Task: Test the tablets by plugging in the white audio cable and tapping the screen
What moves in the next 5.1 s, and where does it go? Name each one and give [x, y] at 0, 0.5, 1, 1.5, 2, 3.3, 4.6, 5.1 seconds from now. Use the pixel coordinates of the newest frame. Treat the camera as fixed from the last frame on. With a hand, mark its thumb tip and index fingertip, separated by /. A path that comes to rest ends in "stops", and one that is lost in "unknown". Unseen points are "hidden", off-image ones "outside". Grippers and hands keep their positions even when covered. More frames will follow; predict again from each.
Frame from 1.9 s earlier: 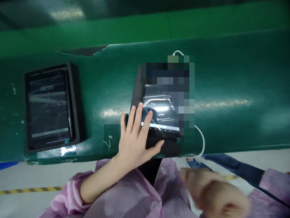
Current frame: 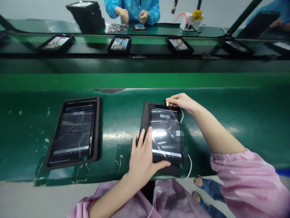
black tablet with screen film: [166, 133] [166, 141] [165, 113] [157, 65] [146, 61] stops
black foam tray: [161, 140] [162, 148] [162, 120] [155, 71] [146, 67] stops
black tablet with screen film: [74, 131] [74, 131] [74, 131] [74, 131] [79, 133] [143, 154] [165, 157] [165, 170]
black foam tray: [74, 134] [74, 134] [74, 134] [74, 134] [80, 136] [140, 156] [141, 143] [141, 143]
white audio cable: [190, 161] [192, 156] [200, 148] [198, 147] [183, 104] [173, 113] hidden hidden
left hand: [169, 161]/[152, 127] [172, 170]/[151, 128] [162, 139]/[148, 108] [159, 86]/[150, 70] [57, 116]/[58, 110] [115, 130]/[126, 123] [95, 145]/[143, 146] [91, 156]/[145, 156]
right hand: [165, 101]/[169, 105] [197, 80]/[191, 86] [226, 97]/[221, 101] [227, 97]/[220, 100] [181, 103]/[181, 106] [166, 112]/[164, 120] unknown

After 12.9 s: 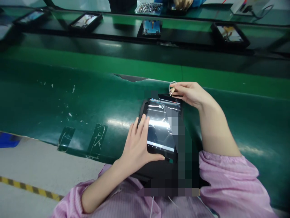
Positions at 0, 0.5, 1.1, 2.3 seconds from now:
white audio cable: [173, 87] [170, 87] [167, 89] [160, 194]
left hand: [162, 157]/[149, 115] [161, 156]/[149, 115] [165, 156]/[158, 122] [154, 141]/[146, 119]
right hand: [173, 86]/[171, 86] [170, 88]/[169, 89] [166, 92]/[168, 94] [161, 199]/[160, 198]

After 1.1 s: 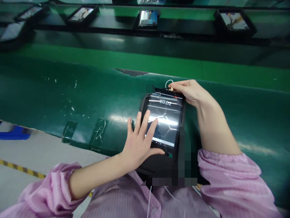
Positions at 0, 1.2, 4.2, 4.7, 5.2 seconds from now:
white audio cable: [169, 83] [159, 187] [182, 196] [182, 198] [169, 193]
left hand: [164, 150]/[157, 116] [154, 135]/[146, 112] [155, 134]/[151, 113] [158, 136]/[150, 113] [157, 135]/[148, 112]
right hand: [168, 86]/[169, 88] [160, 190]/[159, 189] outside/[166, 209] outside unknown

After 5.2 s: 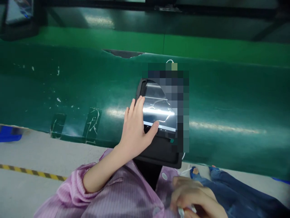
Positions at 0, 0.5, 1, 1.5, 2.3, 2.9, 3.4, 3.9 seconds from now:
white audio cable: [172, 178] [162, 176] [184, 154] [168, 63] [168, 64] [168, 64] [186, 128] [197, 60]
left hand: [157, 121]/[146, 97] [155, 119]/[146, 97] [161, 128]/[147, 98] [158, 135]/[148, 97] [162, 138]/[148, 97] [162, 136]/[147, 97] [163, 136]/[150, 101] [160, 135]/[148, 99]

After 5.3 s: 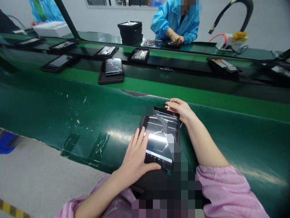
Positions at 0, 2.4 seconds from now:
white audio cable: [169, 105] [158, 214]
left hand: [159, 165]/[149, 129] [153, 153]/[146, 130]
right hand: [164, 103]/[171, 100] outside/[162, 215]

